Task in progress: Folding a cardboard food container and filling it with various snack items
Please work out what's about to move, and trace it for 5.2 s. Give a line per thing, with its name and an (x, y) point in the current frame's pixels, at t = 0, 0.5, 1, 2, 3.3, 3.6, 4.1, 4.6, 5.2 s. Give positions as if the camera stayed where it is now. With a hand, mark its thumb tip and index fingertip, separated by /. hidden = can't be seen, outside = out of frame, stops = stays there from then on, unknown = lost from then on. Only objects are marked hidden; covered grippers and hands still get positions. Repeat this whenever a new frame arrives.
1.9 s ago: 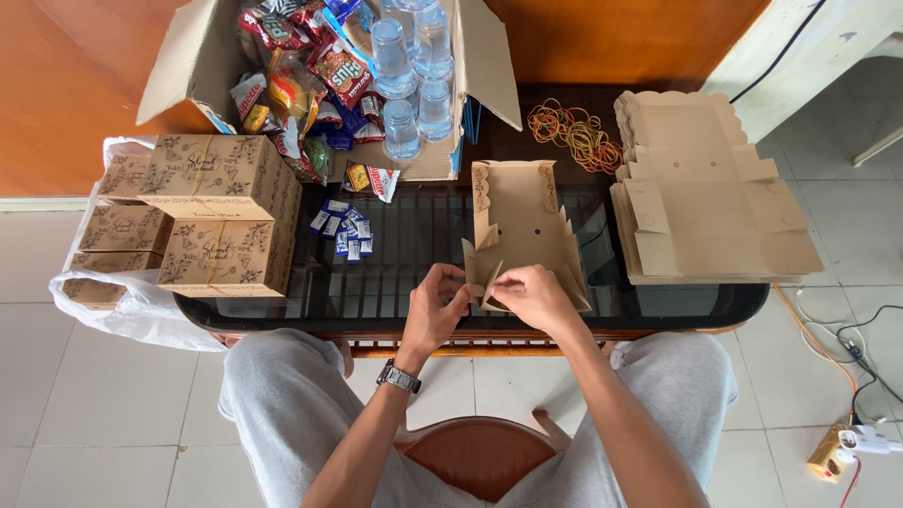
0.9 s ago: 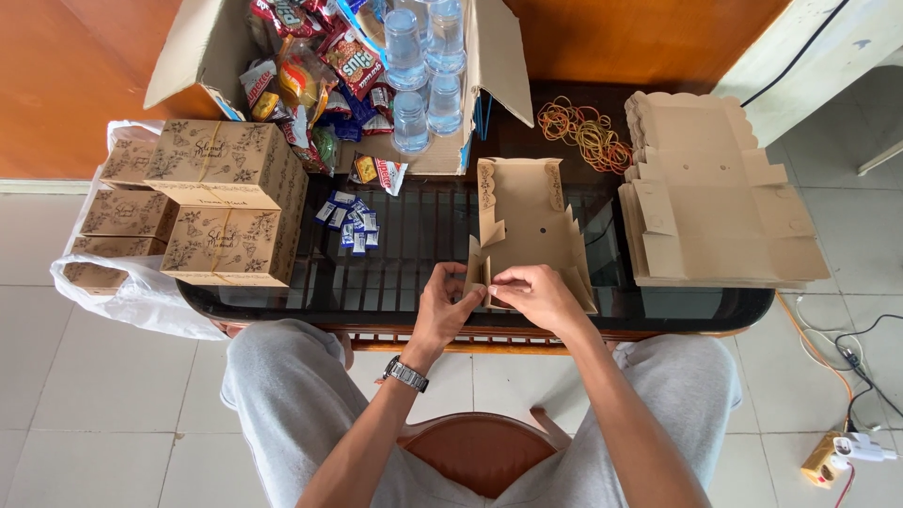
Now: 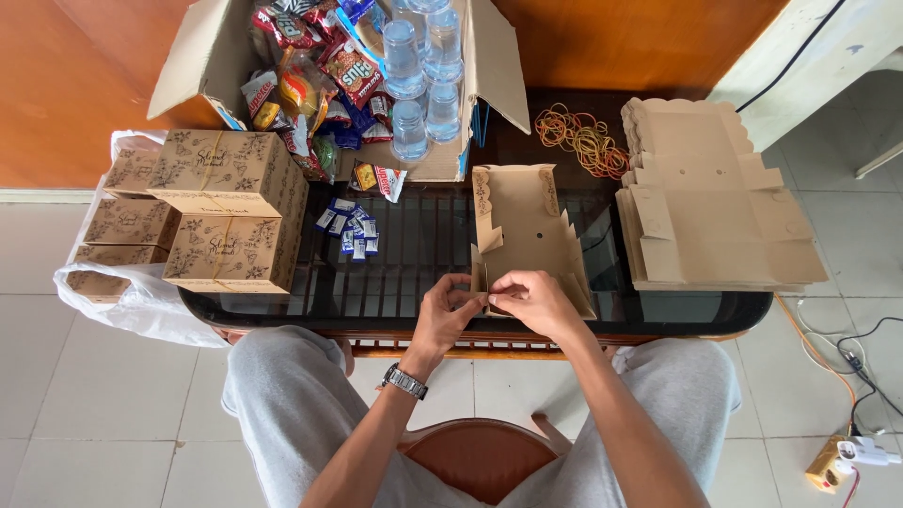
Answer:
brown cardboard food container: (529, 240) (529, 242) (529, 242) (533, 244) (537, 248) (539, 248) (544, 249) (544, 251) (535, 251)
left hand: (486, 299)/(476, 281) (493, 305)/(476, 280) (489, 310)/(496, 293) (485, 311)/(491, 294) (489, 311)/(496, 295) (491, 310)/(498, 296) (541, 346)/(547, 332) (584, 334)/(590, 327) (574, 324)/(577, 302)
right hand: (494, 303)/(490, 291) (498, 302)/(493, 292) (503, 304)/(492, 294) (504, 304)/(491, 293) (500, 303)/(491, 303) (496, 305)/(494, 301) (597, 266)/(602, 262) (590, 308)/(593, 316) (580, 301)/(571, 315)

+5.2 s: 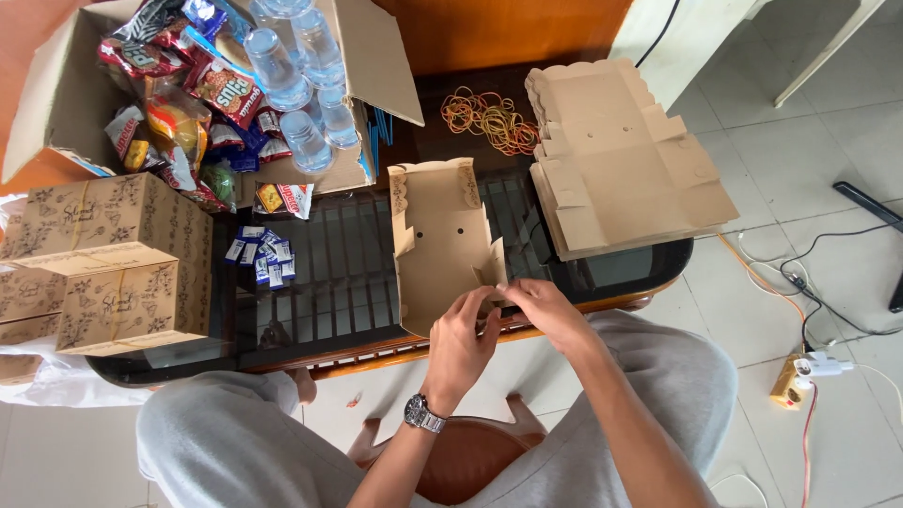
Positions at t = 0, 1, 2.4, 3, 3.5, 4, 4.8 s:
brown cardboard food container: (446, 246) (448, 244) (442, 245) (437, 246) (433, 245) (431, 245) (426, 248)
left hand: (493, 313)/(493, 290) (498, 313)/(490, 296) (495, 313)/(490, 291) (492, 313)/(490, 290) (482, 304)/(483, 287) (485, 299)/(482, 288) (385, 276)/(362, 247)
right hand: (501, 287)/(497, 301) (497, 293)/(493, 291) (501, 296)/(503, 301) (500, 296)/(495, 297) (498, 296)/(495, 294) (490, 291)/(490, 292) (468, 278)/(482, 232)

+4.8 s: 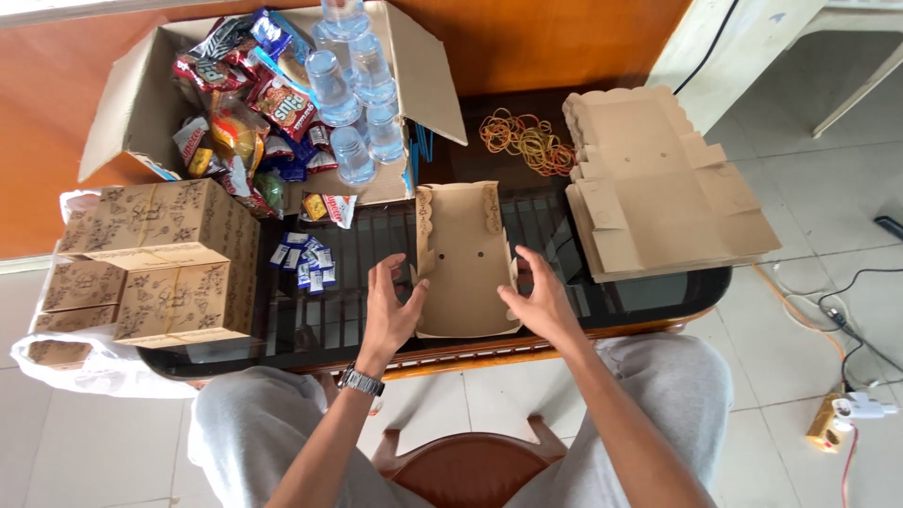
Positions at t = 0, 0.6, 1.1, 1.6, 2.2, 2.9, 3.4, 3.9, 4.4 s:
brown cardboard food container: (463, 261) (459, 256) (458, 259) (456, 260) (464, 265) (480, 270) stops
left hand: (423, 286)/(402, 257) (421, 288)/(423, 251) (428, 284)/(433, 258) (431, 269)/(402, 248) (422, 283)/(413, 267) (429, 277)/(448, 289) (427, 293)/(423, 277) (415, 300)/(422, 281) (419, 297)/(424, 280)
right hand: (502, 292)/(517, 248) (503, 289)/(500, 250) (502, 294)/(487, 254) (486, 282)/(510, 235) (507, 276)/(508, 261) (438, 277)/(437, 301) (447, 285)/(443, 289) (440, 290)/(436, 292) (437, 288)/(438, 291)

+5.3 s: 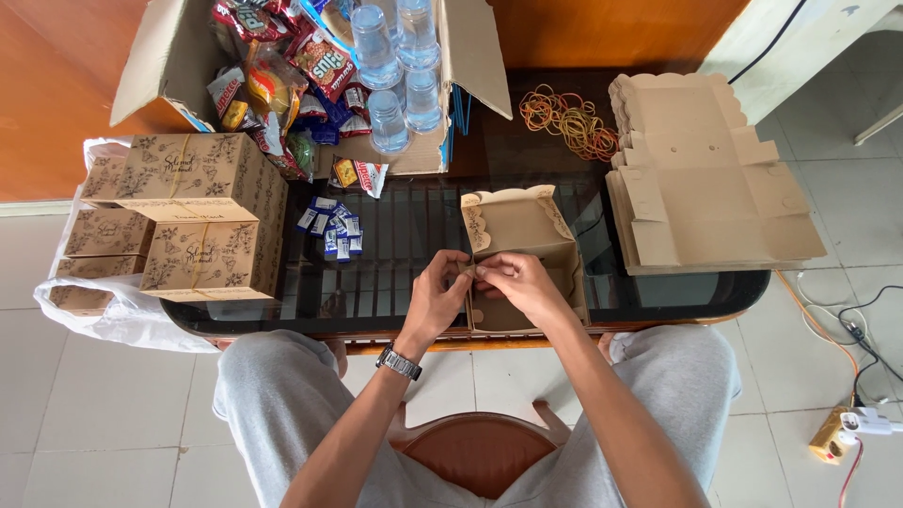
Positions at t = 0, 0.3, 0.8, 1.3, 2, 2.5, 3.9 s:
left hand: (464, 273)/(468, 260) (479, 279)/(467, 258) (485, 285)/(470, 259) (479, 277)/(471, 260) (473, 265)/(468, 258) (541, 282)/(546, 273) (568, 292)/(570, 282)
right hand: (475, 273)/(474, 268) (484, 267)/(479, 268) (485, 271)/(479, 271) (483, 275)/(481, 273) (508, 278)/(499, 272) (592, 276)/(599, 277) (601, 285)/(588, 286)

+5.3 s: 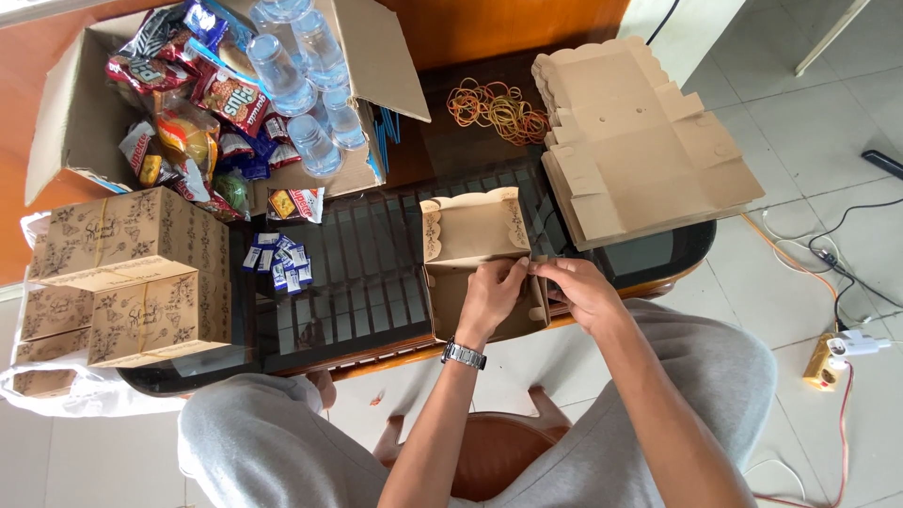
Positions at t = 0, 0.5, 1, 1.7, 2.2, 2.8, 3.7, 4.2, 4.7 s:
brown cardboard food container: (481, 262) (484, 259) (475, 261) (472, 259) (470, 261) stops
left hand: (524, 259)/(520, 291) (525, 264)/(528, 270) (518, 264)/(522, 271) (518, 265)/(521, 265) stops
right hand: (528, 267)/(532, 274) (533, 261)/(533, 262) (532, 261)/(534, 265) (525, 262)/(525, 267) (525, 264)/(525, 269) (527, 263)/(527, 269) (523, 262)/(523, 261) stops

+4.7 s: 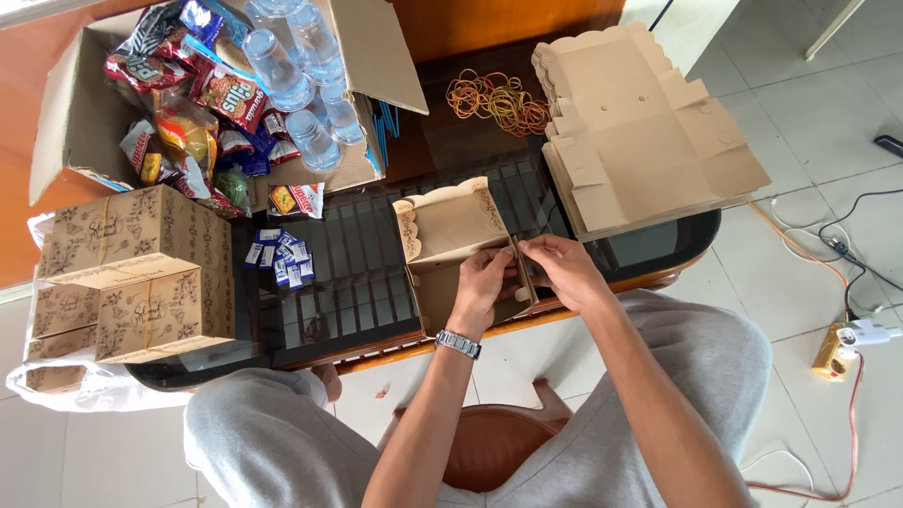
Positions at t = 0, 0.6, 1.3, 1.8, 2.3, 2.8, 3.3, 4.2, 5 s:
left hand: (515, 252)/(516, 257) (517, 251)/(517, 255) (509, 256)/(518, 256) (503, 250)/(514, 248) (507, 258)/(495, 244) (417, 285)/(411, 295) (415, 280)/(413, 290) (443, 308)/(414, 312) (399, 268)/(380, 235)
right hand: (521, 245)/(517, 251) (522, 246)/(515, 249) (515, 251)/(521, 254) (513, 256)/(520, 258) (513, 257)/(521, 259) (507, 252)/(519, 262) (505, 256)/(519, 262) (499, 288)/(527, 284) (483, 239)/(494, 212)

